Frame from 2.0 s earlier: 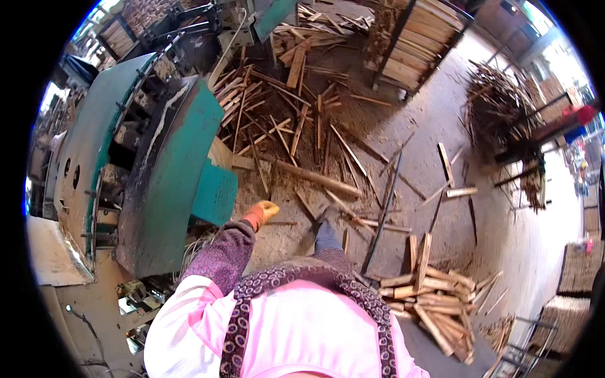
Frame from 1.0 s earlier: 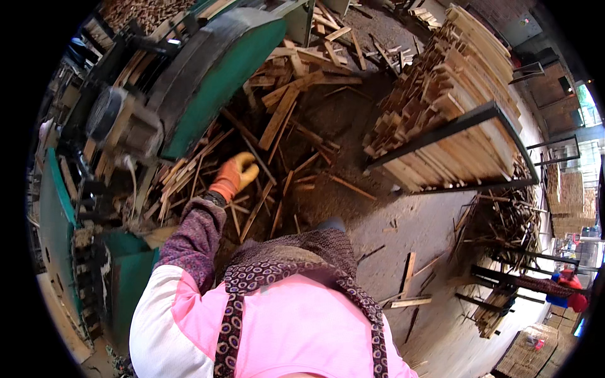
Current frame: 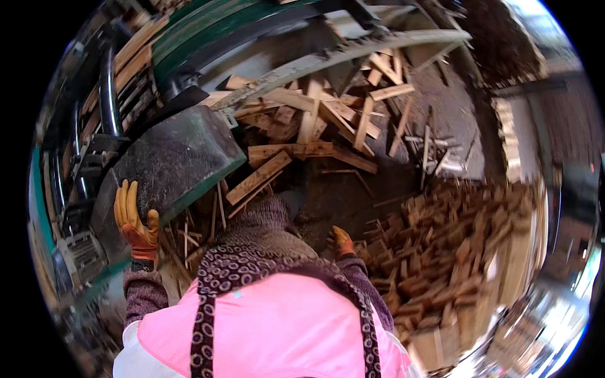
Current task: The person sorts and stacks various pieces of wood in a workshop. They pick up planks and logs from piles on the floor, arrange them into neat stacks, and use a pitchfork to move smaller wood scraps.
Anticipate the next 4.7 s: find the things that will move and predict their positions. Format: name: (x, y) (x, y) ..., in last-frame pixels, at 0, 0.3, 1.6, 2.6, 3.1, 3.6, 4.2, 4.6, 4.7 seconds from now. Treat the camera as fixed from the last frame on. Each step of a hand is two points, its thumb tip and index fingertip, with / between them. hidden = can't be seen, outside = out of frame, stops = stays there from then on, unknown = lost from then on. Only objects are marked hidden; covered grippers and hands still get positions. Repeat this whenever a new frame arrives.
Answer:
pale wide wooden plank: hidden hidden hidden (348, 159) (340, 163) (339, 168) (334, 160) stops
light wooden plank: hidden hidden (302, 117) (302, 129) (313, 173) (316, 175) (310, 163) (308, 153) (308, 153)
flat tan wooden plank: (258, 177) (258, 177) (258, 177) (258, 177) (258, 177) (310, 167) (312, 150) (311, 143) (310, 144)
speckled wooden plank: (290, 151) (290, 151) (290, 151) (290, 151) (290, 151) (290, 151) (310, 144) (313, 137) (314, 138)
left hand: (154, 209)/(134, 185) (141, 198)/(122, 178) unknown
right hand: (333, 227)/(332, 225) (356, 158)/(356, 156) (354, 97)/(350, 94) (314, 121)/(305, 118) (302, 167)/(292, 164) (336, 153)/(329, 154) (344, 134)/(340, 132) (251, 100)/(244, 95) (254, 99)/(247, 94)

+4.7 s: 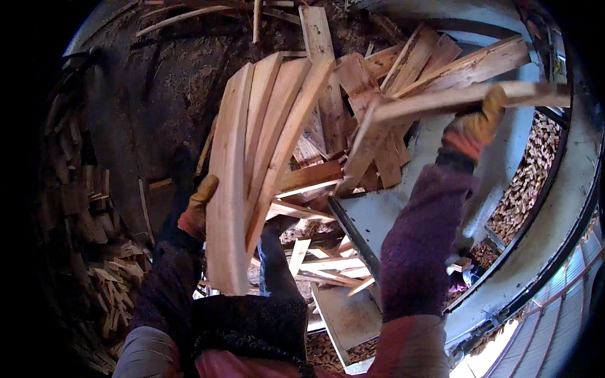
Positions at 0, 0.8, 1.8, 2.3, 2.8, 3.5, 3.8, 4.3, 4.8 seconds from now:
pale wide wooden plank: (228, 180) (187, 166) (200, 247) hidden hidden hidden hidden hidden hidden
light wooden plank: (259, 128) (205, 167) hidden hidden hidden hidden hidden hidden hidden
flat tan wooden plank: (275, 132) (214, 176) hidden hidden hidden hidden hidden hidden hidden
speckled wooden plank: (285, 153) (227, 172) hidden hidden hidden hidden hidden hidden hidden
long tan wooden plank: (470, 99) (236, 181) hidden hidden hidden hidden hidden hidden hidden
orange-brown wooden plank: (307, 176) (294, 183) (237, 278) outside hidden hidden hidden hidden hidden
narrow wooden slat: hidden hidden hidden hidden hidden hidden (288, 355) (278, 223) (285, 253)
left hand: (206, 179)/(230, 175) (176, 196)/(193, 190) (190, 280)/(198, 261) outside unknown
right hand: (430, 100)/(441, 98) (295, 189)/(292, 188) (240, 261)/(234, 248) outside unknown

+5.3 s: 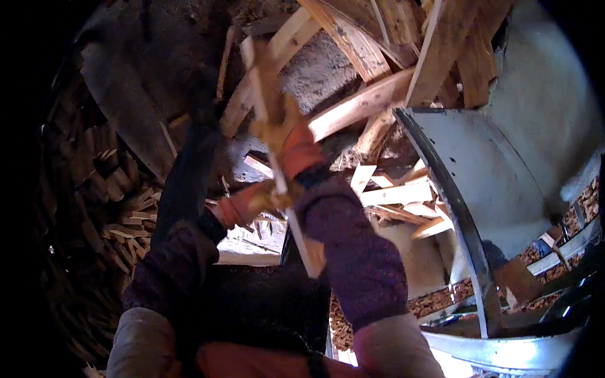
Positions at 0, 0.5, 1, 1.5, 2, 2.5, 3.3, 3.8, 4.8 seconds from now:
narrow wooden slat: (282, 156) (350, 247) hidden hidden hidden hidden hidden hidden hidden
wide plank with dark knots: (359, 104) (359, 104) (347, 106) (322, 158) (214, 123) (243, 165) (266, 169) (254, 134) (267, 143)
long narrow knotty plank: (279, 52) (279, 52) (279, 52) (279, 52) (290, 55) (333, 155) hidden hidden hidden
bark-flecked orange plank: (350, 40) (350, 40) (350, 40) (350, 40) (350, 40) (350, 40) (350, 40) (350, 40) (273, 132)
left hand: (283, 201)/(293, 193) (273, 154)/(278, 147) (243, 129)/(254, 127) (258, 147)/(267, 140) (195, 113)/(211, 107) (211, 117)/(230, 113) (227, 125)/(246, 124) (235, 122)/(249, 120) (234, 138)/(258, 138)
right hand: (260, 127)/(289, 98) (353, 254)/(367, 248) (322, 107)/(345, 124) (329, 143)/(320, 140) (265, 72)/(274, 70) (343, 180)/(352, 180) (336, 189)/(343, 176) (340, 236)/(352, 222) (392, 178)/(406, 171)

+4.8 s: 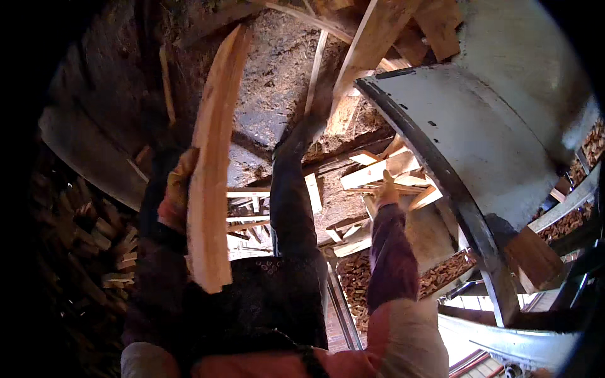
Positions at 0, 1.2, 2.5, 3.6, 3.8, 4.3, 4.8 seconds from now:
wide plank with dark knots: (208, 161) (153, 127) (155, 106) (164, 269) outside hidden hidden
bark-flecked orange plank: (225, 142) (170, 94) (188, 91) hidden hidden hidden hidden
smooth brown wooden plank: (373, 40) (357, 47) (230, 85) hidden hidden hidden hidden
wide pale knotty plank: outside outside outside (194, 289) hidden hidden hidden
left hand: (186, 160)/(213, 152) (138, 149)/(169, 137) (130, 111)/(164, 97) (175, 328)/(161, 277) outside unknown
right hand: (373, 154)/(387, 143) (329, 34)/(360, 26) outside (257, 284)/(244, 243) outside/(229, 372) unknown

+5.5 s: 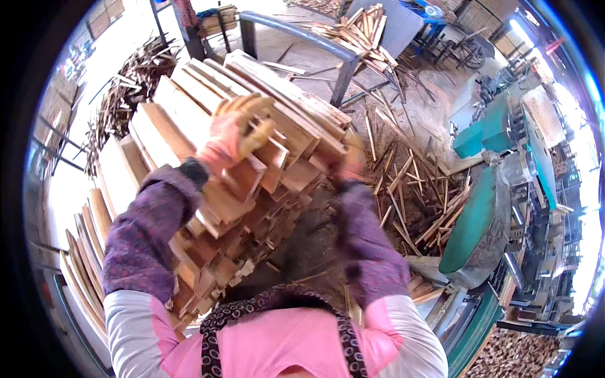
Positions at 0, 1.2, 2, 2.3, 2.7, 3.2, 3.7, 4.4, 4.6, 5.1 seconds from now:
thin brown wooden stick: hidden hidden hidden hidden hidden hidden (321, 275) (321, 275) (340, 251) (333, 229)
left hand: (263, 129)/(260, 110) (511, 355)/(518, 344) (488, 283)/(497, 287) (384, 282)/(385, 279) (338, 293)/(335, 296) (359, 293)/(357, 298) (345, 276)/(355, 274) (370, 223)/(370, 215) (340, 255)/(334, 246) (330, 230)/(329, 227)
right hand: (358, 135)/(348, 130) (382, 336)/(382, 332) (384, 320)/(382, 319) (360, 323)/(358, 322) (364, 319)/(369, 324) (367, 314)/(381, 314) (337, 324)/(342, 324) (349, 313)/(353, 313) (371, 278)/(377, 275) (368, 233)/(381, 232)

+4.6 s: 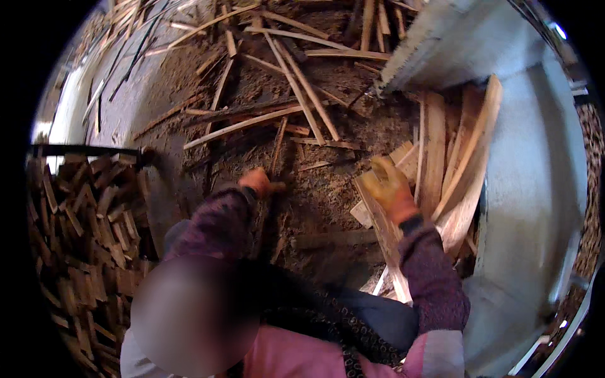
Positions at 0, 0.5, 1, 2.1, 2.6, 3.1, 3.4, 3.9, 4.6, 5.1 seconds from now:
long reddish wooden plank: (473, 146) (473, 146) (473, 146) (473, 146) (478, 157) (457, 159) (457, 159) (463, 148) (465, 144) (460, 156)
smooth pale wooden plank: hidden hidden hidden (470, 201) (470, 201) (470, 201) (470, 201) (470, 201) (471, 165) (466, 152)
sawdust-covered wide plank: (430, 156) (430, 156) (430, 156) (430, 156) (430, 156) (415, 169) (400, 176) (381, 200) stops
rough brown wooden plank: (383, 232) (383, 232) (383, 232) (383, 232) (386, 224) (376, 222) (370, 187) (342, 218) (330, 210) (335, 204)
thin brown wooden stick: (272, 180) (224, 161) (219, 143) hidden hidden hidden hidden hidden hidden hidden
bunch of thin pale sticks: (302, 90) (297, 85) (278, 149) hidden hidden hidden hidden hidden hidden hidden
left hand: (281, 185)/(262, 180) (224, 166)/(228, 163) (240, 161)/(253, 156) (326, 225)/(329, 226) (360, 192)/(360, 190) (350, 192)/(355, 188) (349, 136)/(354, 135) (293, 169)/(308, 173) (285, 173)/(302, 180) (289, 171)/(305, 179)
right hand: (365, 178)/(375, 159) (293, 104)/(317, 82) (277, 180)/(277, 180) (422, 229)/(440, 215) (445, 190)/(477, 183) (400, 228)/(436, 210) (385, 252)/(418, 228) (437, 182)/(469, 175) (457, 185)/(481, 176) (451, 180)/(476, 164)

